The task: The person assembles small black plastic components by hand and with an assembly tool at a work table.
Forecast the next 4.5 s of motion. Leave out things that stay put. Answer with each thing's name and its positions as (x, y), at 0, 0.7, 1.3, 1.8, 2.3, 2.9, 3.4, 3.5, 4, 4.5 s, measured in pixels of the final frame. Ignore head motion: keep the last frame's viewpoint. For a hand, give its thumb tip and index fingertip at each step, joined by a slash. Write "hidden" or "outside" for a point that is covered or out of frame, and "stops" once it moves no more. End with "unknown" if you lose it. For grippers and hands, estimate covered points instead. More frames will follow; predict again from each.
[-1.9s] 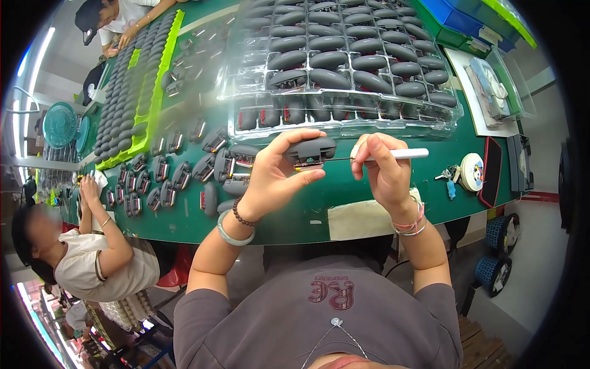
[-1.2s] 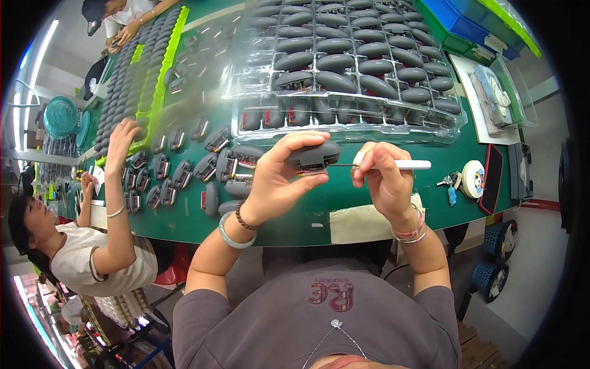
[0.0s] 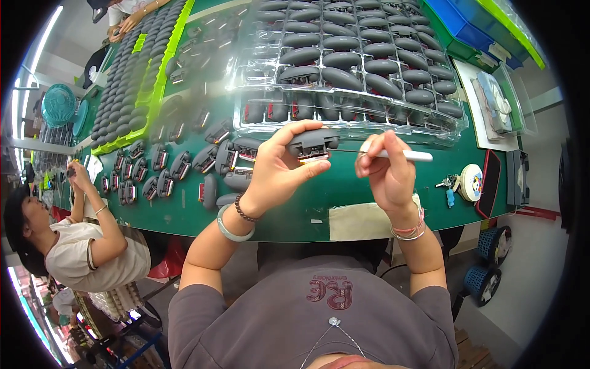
white-handled pick tool: (391, 154) (394, 161) (397, 144) (397, 136) (400, 141) (391, 148) (386, 162) (397, 156) (399, 163) (394, 158)
dark oval plastic component: (313, 143) (313, 143) (179, 161) hidden hidden hidden hidden hidden hidden hidden
dark oval plastic component: (300, 75) (300, 75) (300, 75) (300, 75) (300, 75) (307, 105) (324, 153) stops
left hand: (327, 167)/(320, 125) (328, 164)/(321, 124) (189, 159)/(183, 145) (95, 177)/(84, 174) (285, 78)/(282, 58) (305, 87)/(304, 91) (320, 155)/(324, 132) (327, 166)/(323, 134) (330, 172)/(329, 130) (333, 177)/(332, 133)
right hand: (391, 131)/(372, 156) (396, 140)/(374, 163) (417, 120)/(398, 145) (404, 112)/(389, 135) (403, 119)/(386, 141) (392, 125)/(377, 151) (393, 139)/(370, 173) (406, 133)/(382, 164) (398, 145)/(373, 167) (396, 138)/(371, 164)

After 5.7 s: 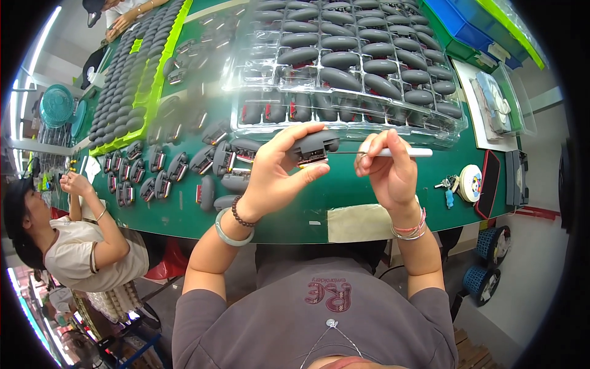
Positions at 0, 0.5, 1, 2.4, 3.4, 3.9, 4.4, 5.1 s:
white-handled pick tool: (391, 152) (392, 153) (403, 148) (390, 142) (369, 170) (375, 182) (394, 178) (390, 170)
dark oval plastic component: (313, 147) (316, 147) (323, 137) hidden hidden hidden hidden hidden
dark oval plastic component: (299, 56) (299, 56) (299, 56) (304, 56) (323, 146) (322, 145) (312, 140) (316, 146)
left hand: (326, 170)/(324, 128) (327, 169)/(321, 125) (327, 163)/(318, 117) (303, 63)/(294, 50) (326, 169)/(327, 121) (321, 168)/(326, 126) (318, 164)/(316, 122) (321, 169)/(321, 127)
right hand: (395, 129)/(374, 155) (401, 130)/(379, 156) (413, 125)/(392, 149) (393, 125)/(379, 146) (341, 160)/(351, 156) (355, 171)/(355, 157) (408, 165)/(365, 177) (397, 148)/(360, 169)

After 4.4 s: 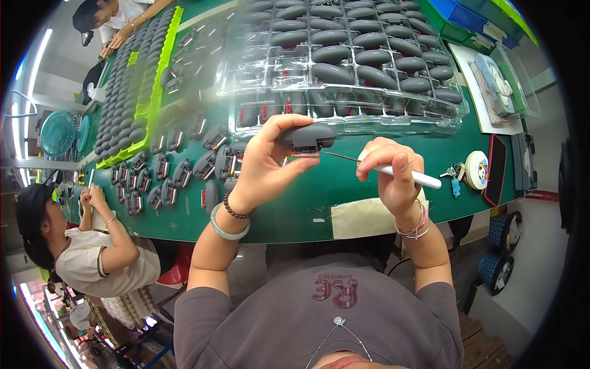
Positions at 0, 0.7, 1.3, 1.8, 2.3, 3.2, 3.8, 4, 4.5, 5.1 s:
white-handled pick tool: (392, 171) (388, 162) (383, 149) (372, 143) (387, 147) (390, 164) (389, 159) (387, 153) (377, 145) (395, 162)
dark oval plastic component: (307, 138) (308, 145) (309, 145) (307, 145) (306, 140) (308, 150) (309, 154) (309, 152) (311, 150) (300, 134)
left hand: (316, 162)/(310, 119) (319, 167)/(315, 125) (321, 168)/(315, 124) (319, 166)/(314, 123) (320, 162)/(312, 119) (320, 170)/(317, 134) (322, 173)/(319, 136) (323, 173)/(320, 133) (322, 171)/(320, 129) (315, 155)/(304, 114)
right hand: (405, 156)/(363, 172) (393, 139)/(357, 164) (389, 123)/(365, 156) (373, 118)/(361, 149) (393, 120)/(363, 149) (395, 143)/(361, 169) (395, 133)/(366, 168) (389, 128)/(367, 164) (376, 120)/(367, 152) (407, 142)/(369, 161)

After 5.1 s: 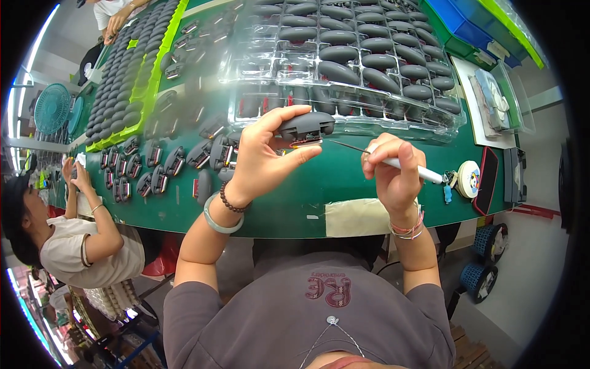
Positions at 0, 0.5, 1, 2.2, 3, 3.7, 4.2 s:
white-handled pick tool: (396, 163) (388, 177) (390, 153) (395, 152) (400, 143) (402, 137) (398, 140)
dark oval plastic component: (307, 127) (310, 132) (314, 136) (310, 129) (164, 86) hidden hidden
left hand: (316, 150)/(309, 109) (317, 154)/(313, 112) (320, 161)/(318, 118) (319, 150)/(313, 111) (178, 87)/(171, 74) (213, 17)/(204, 12) (300, 44)/(290, 32)
right hand: (409, 145)/(370, 161) (382, 160)/(356, 169) (394, 131)/(363, 157) (404, 129)/(371, 153) (411, 118)/(386, 142) (411, 118)/(387, 136) (400, 120)/(377, 139)

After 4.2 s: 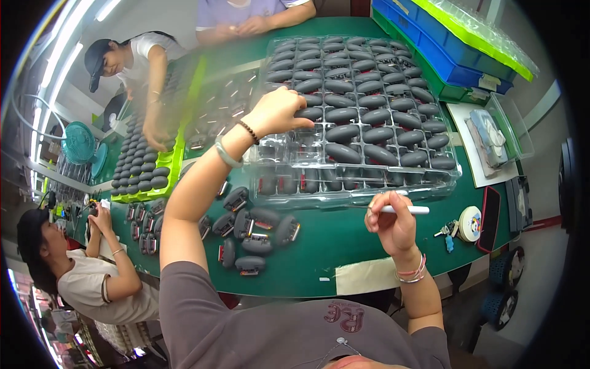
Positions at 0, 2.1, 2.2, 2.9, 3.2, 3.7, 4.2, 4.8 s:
white-handled pick tool: (395, 209) (387, 234) (387, 234) (379, 219) (375, 215) (385, 220) (387, 220) (388, 230)
dark oval plastic component: (309, 114) (323, 221) (323, 221) (321, 224) (318, 222) (316, 218) (316, 219) (319, 222)
left hand: (308, 122)/(299, 110) (324, 235)/(324, 200) (324, 235)/(324, 201) (325, 237)/(324, 201) (325, 235)/(322, 198) (323, 233)/(319, 195) (323, 233)/(318, 195) (324, 237)/(321, 201)
right hand: (395, 191)/(376, 211) (393, 218)/(360, 233) (392, 219)/(361, 233) (385, 194)/(364, 224) (380, 192)/(364, 218) (395, 196)/(369, 224) (397, 196)/(371, 224) (392, 210)/(363, 233)

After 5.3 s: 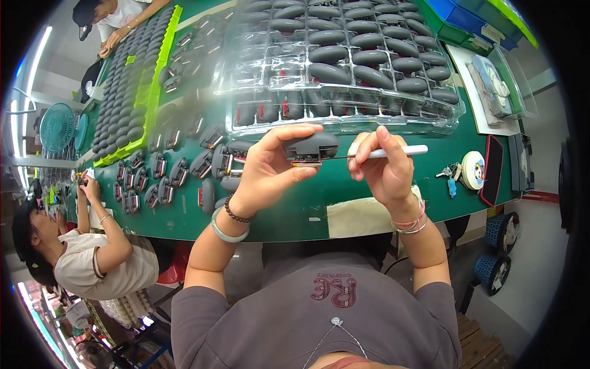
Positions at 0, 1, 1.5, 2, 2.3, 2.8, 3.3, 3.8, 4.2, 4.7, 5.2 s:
white-handled pick tool: (384, 153) (386, 150) (385, 151) (393, 155) (388, 158) (386, 158) (388, 160) (383, 154) (376, 148) (388, 140) (387, 143)
dark oval plastic component: (311, 148) (307, 137) (308, 139) (309, 142) (313, 149) (315, 151) (314, 151) (313, 151) (311, 150) (297, 134) (176, 80)
left hand: (314, 172)/(313, 129) (313, 162)/(307, 119) (315, 163)/(309, 120) (315, 167)/(310, 124) (317, 172)/(318, 135) (317, 173)/(319, 138) (316, 172)/(318, 138) (316, 175)/(317, 135) (317, 174)/(314, 129) (309, 155)/(301, 114) (187, 80)/(182, 71)
right hand: (386, 127)/(360, 162) (393, 124)/(363, 153) (396, 125)/(365, 155) (402, 129)/(370, 158) (392, 132)/(362, 165) (391, 132)/(363, 164) (392, 133)/(364, 166) (387, 128)/(364, 164) (378, 122)/(364, 155) (398, 114)/(376, 143) (396, 116)/(377, 146)

